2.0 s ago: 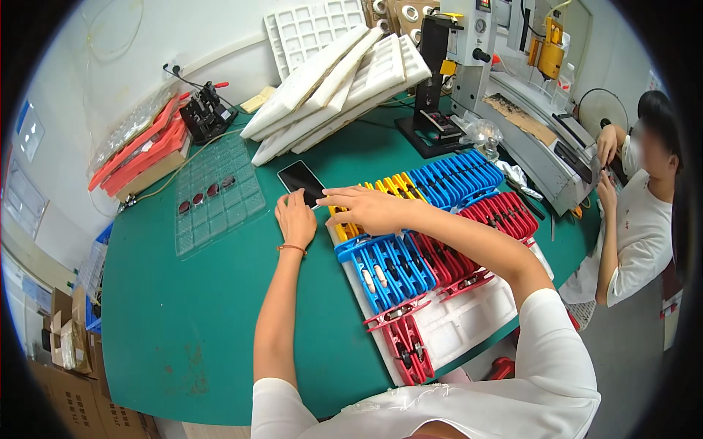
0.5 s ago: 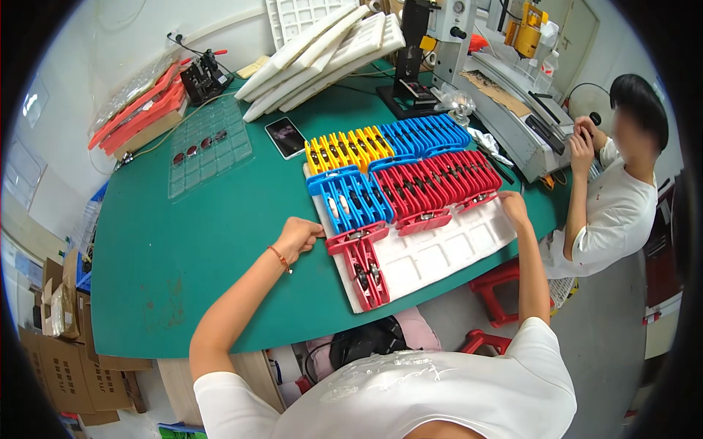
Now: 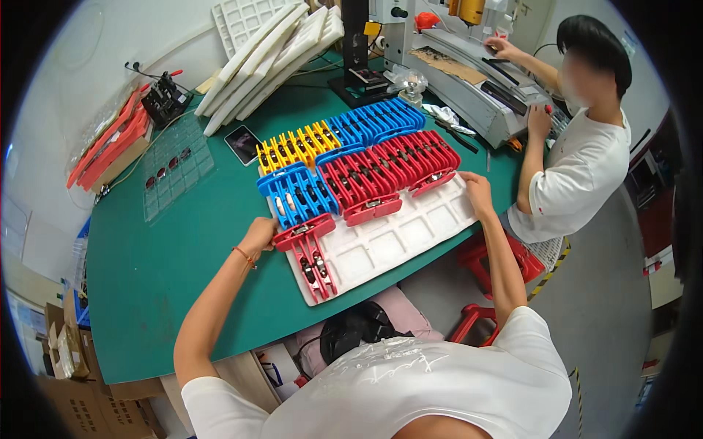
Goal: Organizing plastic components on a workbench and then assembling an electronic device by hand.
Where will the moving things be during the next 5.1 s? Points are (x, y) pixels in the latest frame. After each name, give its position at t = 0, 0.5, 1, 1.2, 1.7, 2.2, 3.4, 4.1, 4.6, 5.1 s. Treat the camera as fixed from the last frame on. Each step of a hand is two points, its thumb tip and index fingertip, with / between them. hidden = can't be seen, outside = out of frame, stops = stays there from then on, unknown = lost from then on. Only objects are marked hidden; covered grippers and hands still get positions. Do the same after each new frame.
white foam tray of colored clamps: (362, 200) (354, 203) (349, 199) (346, 198) (347, 196) (341, 196) stops
left hand: (278, 219)/(280, 234) (264, 238)/(269, 253) (259, 257)/(263, 259) (241, 264)/(249, 269) (229, 255)/(227, 262) (568, 132)/(546, 114) (647, 168)/(640, 172) (646, 175)/(636, 183) (644, 185)/(633, 183) unknown
right hand: (470, 184)/(459, 175) (462, 182)/(448, 172) (445, 181)/(431, 168) (439, 180)/(426, 166) (426, 179)/(416, 166) (505, 157)/(497, 151) (635, 173)/(635, 180) (618, 164)/(618, 165) (613, 166)/(609, 165) (519, 250)/(513, 254)

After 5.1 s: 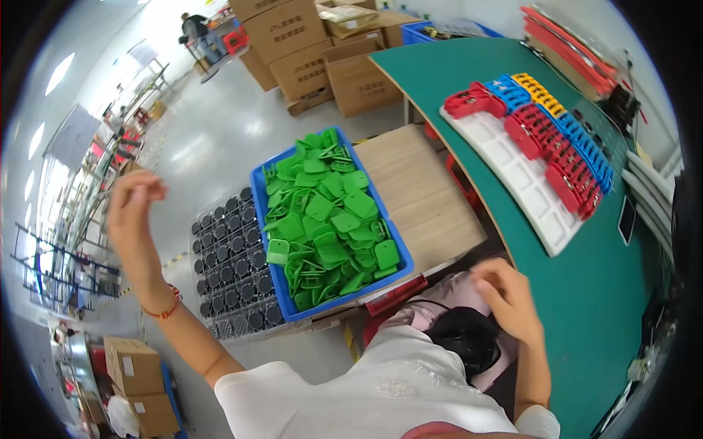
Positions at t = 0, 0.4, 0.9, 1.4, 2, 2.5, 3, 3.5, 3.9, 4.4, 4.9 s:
blue plastic bin: (330, 223) (333, 227) (330, 212) (448, 195) (534, 305) (561, 319) (592, 315) (634, 303) (635, 300) (648, 309) (669, 285)
pile of green plastic clips: (327, 219) (331, 224) (331, 208) (449, 191) (568, 314) (598, 320) (635, 305) (621, 306) (607, 307) (585, 308) (585, 308)
left hand: (142, 183)/(155, 178) (259, 155)/(259, 153) (301, 135)/(299, 136) (388, 69)/(385, 75) (548, 158)/(554, 164) (600, 193)/(595, 194) (604, 185)/(598, 186) (614, 183)/(612, 195) (608, 174)/(603, 185) (635, 174)/(622, 182) (642, 135)/(626, 134)
right hand: (486, 284)/(483, 276) (397, 281)/(389, 306) (386, 277)/(384, 295) (556, 320)/(530, 334) outside/(565, 427) outside outside unknown

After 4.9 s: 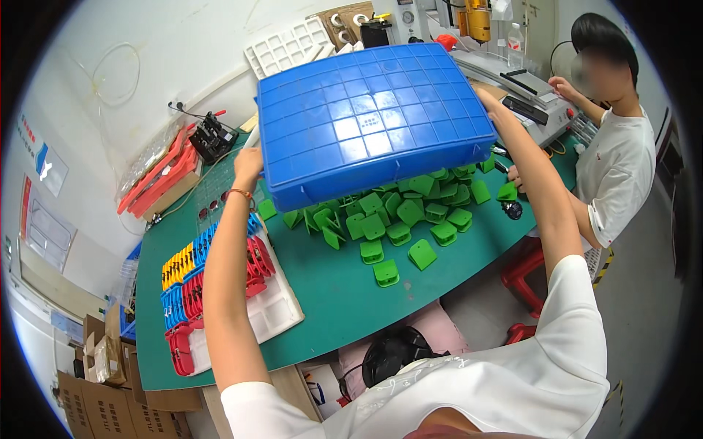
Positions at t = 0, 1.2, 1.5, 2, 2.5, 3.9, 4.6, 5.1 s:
blue plastic bin: (373, 123) (248, 407) outside outside outside stops
pile of green plastic clips: (395, 209) (395, 209) (395, 209) (395, 209) (395, 209) (395, 209) (388, 163) (386, 167)
left hand: (264, 143)/(259, 161) outside/(155, 438) outside outside (275, 235)/(270, 215) (296, 178)/(294, 171) (396, 287)/(417, 261) (358, 241)/(370, 222)
right hand: (458, 91)/(449, 97) (262, 295)/(245, 290) (312, 437)/outside outside (475, 306)/(465, 293) (464, 264)/(457, 254) (421, 248)/(439, 200) (451, 190)/(451, 165)

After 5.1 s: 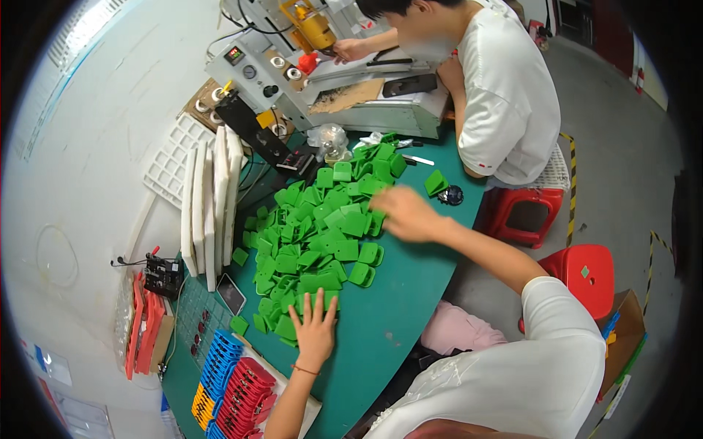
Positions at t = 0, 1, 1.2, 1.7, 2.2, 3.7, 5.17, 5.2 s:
black round watch case with back cover: (450, 195) (418, 189) (410, 186) (414, 177) (377, 178) (312, 345) stops
left hand: (335, 321)/(334, 300) (391, 346)/(392, 321) (376, 363)/(378, 339) (371, 380)/(373, 360) (363, 378)/(362, 358) (285, 355)/(302, 340) (301, 359)/(302, 340) (302, 359)/(302, 340)
right hand: (391, 225)/(378, 202) (416, 184)/(414, 173) (412, 183)/(412, 165) (413, 191)/(406, 158) (388, 187)/(372, 154) (314, 335)/(316, 331) (320, 341)/(324, 333) (320, 341)/(324, 332)

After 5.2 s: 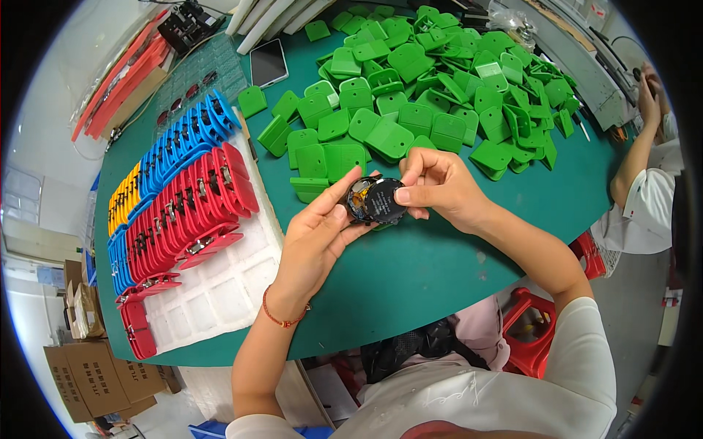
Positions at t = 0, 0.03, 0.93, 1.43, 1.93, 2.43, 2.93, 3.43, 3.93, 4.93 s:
black round watch case with back cover: (373, 201) (374, 201) (376, 208) (377, 208) (374, 210) (389, 227) (391, 230) (366, 216) (379, 220) (380, 227)
left hand: (344, 204)/(361, 174) (345, 204)/(361, 173) (356, 213)/(366, 179) (358, 215)/(365, 180) (374, 227)/(367, 184) (377, 236)/(382, 215) (381, 237)/(384, 215) (372, 228)/(363, 200) (373, 228)/(367, 210) (376, 228)/(369, 221)
right hand: (402, 195)/(414, 187) (402, 195)/(414, 187) (396, 201)/(407, 197) (394, 203)/(408, 197) (390, 216)/(410, 205) (396, 236)/(403, 222) (396, 239)/(409, 228) (390, 231)/(387, 189) (388, 225)/(388, 204) (392, 223)/(389, 211)

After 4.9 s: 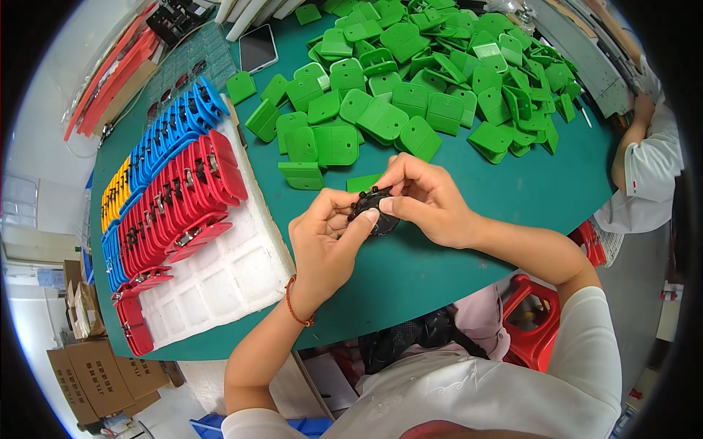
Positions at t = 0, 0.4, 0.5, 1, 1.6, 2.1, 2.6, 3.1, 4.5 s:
left hand: (370, 213)/(362, 206) (369, 212)/(362, 205) (369, 213)/(363, 204) (368, 212)/(363, 191) (365, 217)/(362, 198) (368, 218)/(362, 207) (369, 218)/(362, 209) (367, 217)/(362, 203) (353, 211)/(344, 193)
right hand: (387, 207)/(384, 195) (389, 205)/(384, 194) (388, 206)/(385, 194) (388, 208)/(386, 191) (386, 214)/(388, 196) (387, 213)/(387, 197) (388, 211)/(384, 199) (387, 215)/(385, 197) (396, 215)/(378, 177)

